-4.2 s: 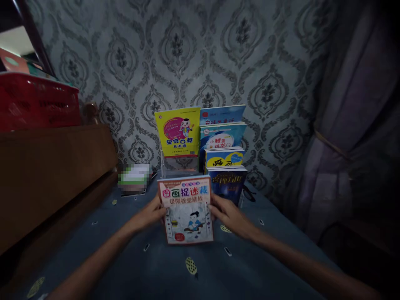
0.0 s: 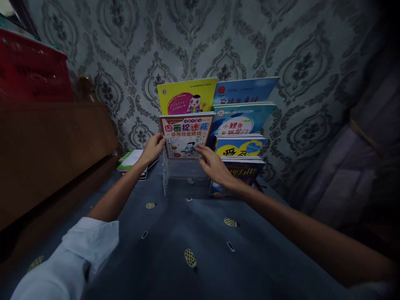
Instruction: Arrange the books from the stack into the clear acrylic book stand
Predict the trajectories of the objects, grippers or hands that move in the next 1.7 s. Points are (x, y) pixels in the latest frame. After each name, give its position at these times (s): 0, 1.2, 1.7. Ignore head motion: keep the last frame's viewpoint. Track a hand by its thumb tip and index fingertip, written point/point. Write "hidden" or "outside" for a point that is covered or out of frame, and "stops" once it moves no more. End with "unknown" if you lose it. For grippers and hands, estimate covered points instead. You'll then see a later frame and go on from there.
right hand: (200, 159)/(191, 149) (190, 215)/(181, 208) (190, 217)/(181, 212)

